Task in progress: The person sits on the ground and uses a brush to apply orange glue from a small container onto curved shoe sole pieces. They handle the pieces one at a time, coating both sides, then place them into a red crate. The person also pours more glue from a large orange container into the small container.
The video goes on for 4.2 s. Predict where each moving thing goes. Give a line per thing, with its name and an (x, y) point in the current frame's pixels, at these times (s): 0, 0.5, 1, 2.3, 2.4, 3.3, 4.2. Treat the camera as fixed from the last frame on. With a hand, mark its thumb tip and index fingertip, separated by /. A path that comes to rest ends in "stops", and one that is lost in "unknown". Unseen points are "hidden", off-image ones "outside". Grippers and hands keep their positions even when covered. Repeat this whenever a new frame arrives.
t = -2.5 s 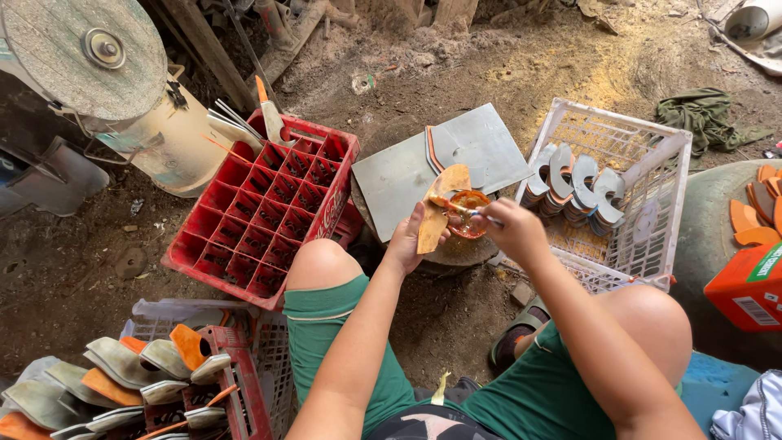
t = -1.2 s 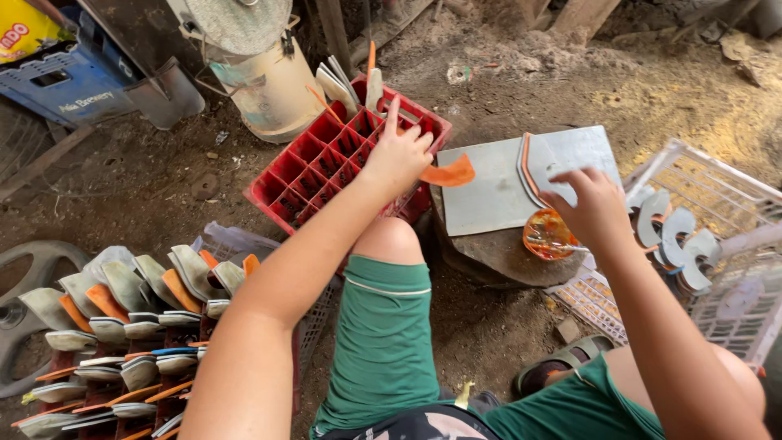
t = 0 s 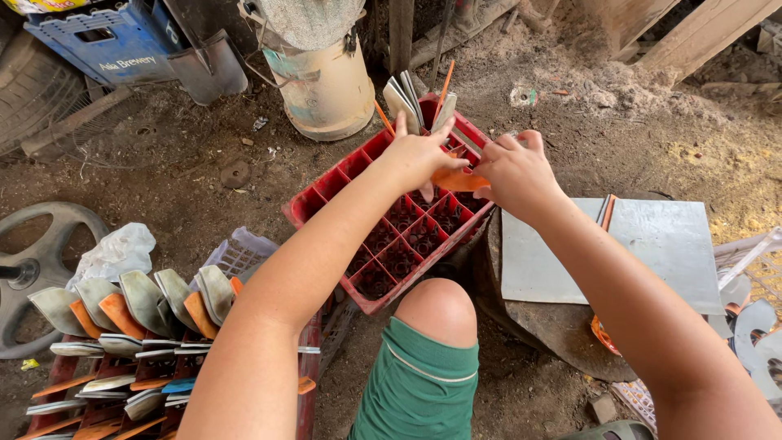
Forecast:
orange curved sole piece: (459, 181) (500, 107) hidden (461, 134) (463, 129) (470, 126) (470, 126)
stack of gray curved sole pieces: (623, 220) (623, 220) (623, 220) (623, 220) (623, 220) (623, 220) (595, 214)
left hand: (422, 196)/(462, 167) (444, 109)/(444, 90) (480, 81)/(486, 71) (477, 91)/(493, 85) (481, 91)/(500, 79) (493, 87)/(491, 64) (559, 224)/(561, 223)
right hand: (479, 199)/(481, 177) (487, 147)/(493, 134) (447, 134)/(456, 126) (446, 151)/(462, 140) (457, 150)/(471, 141) (609, 189)/(616, 179) (599, 212)/(582, 218)

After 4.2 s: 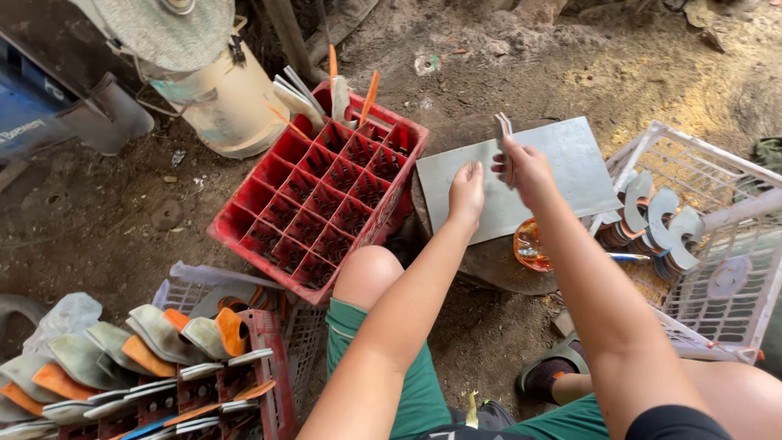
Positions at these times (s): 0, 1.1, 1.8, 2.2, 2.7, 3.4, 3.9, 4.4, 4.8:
orange curved sole piece: (505, 132) (489, 216) (493, 179) stops
stack of gray curved sole pieces: (505, 144) (467, 153) (586, 195) (599, 206) (592, 209) (547, 218) (545, 221) (544, 217) (545, 211)
blue-handled glue brush: (615, 257) (615, 257) (615, 257) (615, 257) (615, 257) (575, 251) (589, 243) (586, 242) (606, 243)
left hand: (477, 164)/(482, 163) (460, 163)/(467, 155) (548, 229)/(572, 209) (580, 248)/(584, 199) (558, 246)/(564, 216) (529, 256)/(518, 233) (527, 257)/(517, 234) (531, 256)/(517, 231) (530, 250)/(516, 223)
right hand: (507, 142)/(498, 152) (490, 197)/(490, 166) (636, 169)/(586, 166) (667, 165)/(630, 179) (642, 165)/(611, 173) (576, 257)/(572, 242) (593, 246)/(590, 241) (578, 248)/(587, 247) (611, 254)/(619, 254)

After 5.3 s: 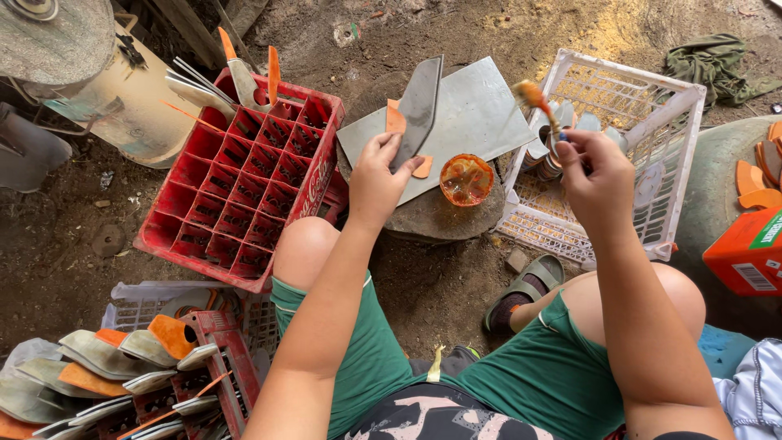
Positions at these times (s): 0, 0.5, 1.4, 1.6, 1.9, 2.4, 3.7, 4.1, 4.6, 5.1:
stack of gray curved sole pieces: (418, 112) (450, 152) (446, 152) (443, 152) (437, 148) (433, 152) (430, 150) (437, 147) (448, 155) (453, 161)
blue-handled glue brush: (547, 115) (480, 187) (473, 172) (458, 182) (458, 180) (476, 156) (492, 163) (461, 174) (478, 155) (469, 162)
left hand: (420, 159)/(399, 137) (439, 191)/(429, 169) (423, 197)/(422, 172) (422, 196)/(420, 171) (419, 194)/(417, 169) (418, 195)/(413, 172) (415, 192)/(409, 169) (418, 192)/(416, 169) (418, 195)/(425, 171) (418, 199)/(428, 175)
right hand: (555, 148)/(558, 139) (492, 196)/(492, 190) (494, 181)/(496, 176) (486, 185)/(488, 180) (484, 182)/(487, 182) (494, 175)/(499, 170) (511, 188)/(511, 177) (482, 186)/(487, 185) (485, 178)/(489, 176) (481, 181)/(482, 176)

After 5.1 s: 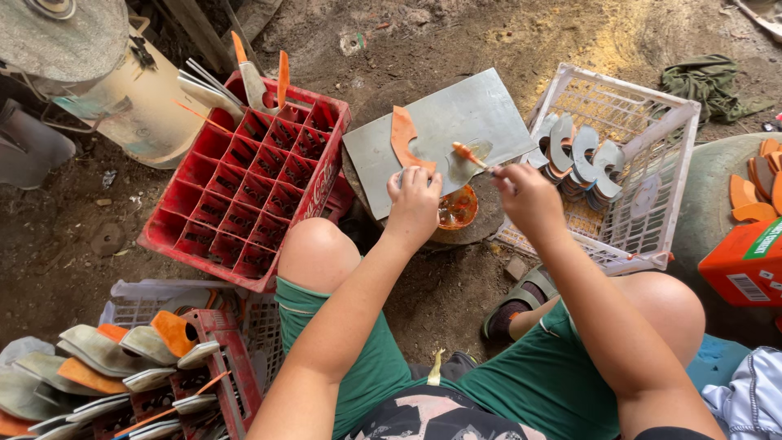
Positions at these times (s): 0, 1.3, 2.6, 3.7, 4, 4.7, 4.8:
stack of gray curved sole pieces: (463, 165) (463, 163) (436, 149) (415, 189) (413, 186) (417, 175) (423, 177)
blue-handled glue brush: (481, 165) (478, 176) (465, 184) (471, 193) (466, 202) (498, 163) (488, 170)
left hand: (427, 201)/(438, 177) (432, 198)/(437, 175) (431, 191)/(424, 167) (414, 201)/(422, 199) (415, 201)/(422, 198) (395, 189)/(420, 183) (398, 188)/(427, 186)
right hand: (490, 185)/(492, 180) (491, 192)/(495, 185) (483, 198)/(486, 195) (484, 202)/(490, 200) (475, 210)/(483, 209) (516, 184)/(512, 178) (503, 194)/(502, 182)

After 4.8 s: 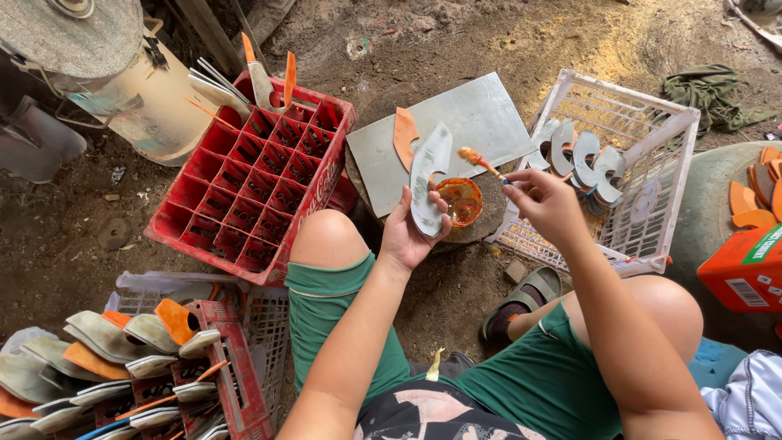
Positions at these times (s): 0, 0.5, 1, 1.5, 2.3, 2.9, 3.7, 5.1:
stack of gray curved sole pieces: (426, 176) (437, 182) (438, 183) (434, 176) (442, 182) (437, 180) (440, 183) (465, 153)
blue-handled glue brush: (491, 170) (472, 181) (476, 176) (483, 169) (509, 154) (470, 177) (458, 195) (536, 152)
left hand: (402, 186)/(431, 185) (415, 187)/(442, 190) (418, 188)/(443, 193) (409, 184)/(437, 188) (414, 189)/(440, 197) (411, 187)/(436, 197) (414, 186)/(439, 199) (454, 208)/(427, 167)
right hand: (505, 194)/(505, 183) (491, 188)/(496, 189) (486, 190)/(490, 185) (493, 187)/(497, 183) (511, 172)/(516, 165) (485, 192)/(487, 189) (480, 202)/(481, 195) (506, 182)/(511, 186)

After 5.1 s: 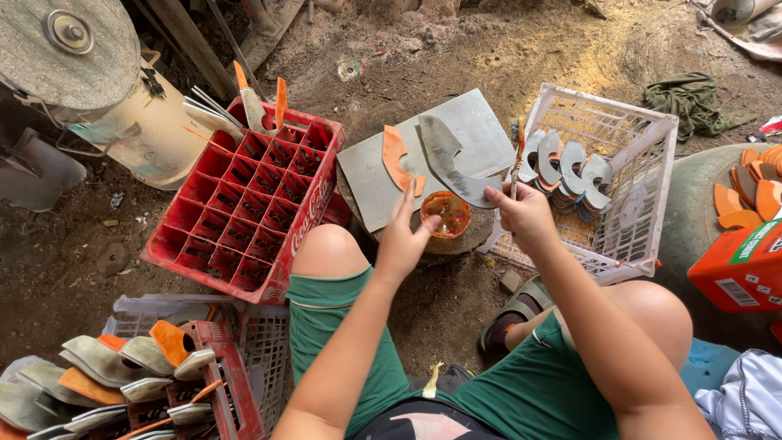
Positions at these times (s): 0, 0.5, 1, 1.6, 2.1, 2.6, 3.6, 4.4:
stack of gray curved sole pieces: (448, 163) (439, 156) (428, 174) (429, 177) (419, 176) (444, 159) (428, 176) (433, 192)
blue-handled glue brush: (517, 159) (493, 176) (474, 171) (471, 182) (484, 174) (496, 157) (470, 211) (474, 211)
left hand: (439, 217)/(412, 178) (449, 205)/(445, 192) (438, 210)/(439, 208) (433, 212)/(433, 209) (427, 209)/(427, 214) (442, 221)/(428, 201) (418, 217)/(407, 192) (428, 231)/(414, 213)
right hand: (490, 189)/(495, 193) (470, 201)/(473, 208) (482, 189)/(484, 187) (483, 199)/(487, 198) (481, 191)/(490, 207) (475, 187)/(476, 196) (488, 220)/(486, 212) (490, 222)/(491, 220)

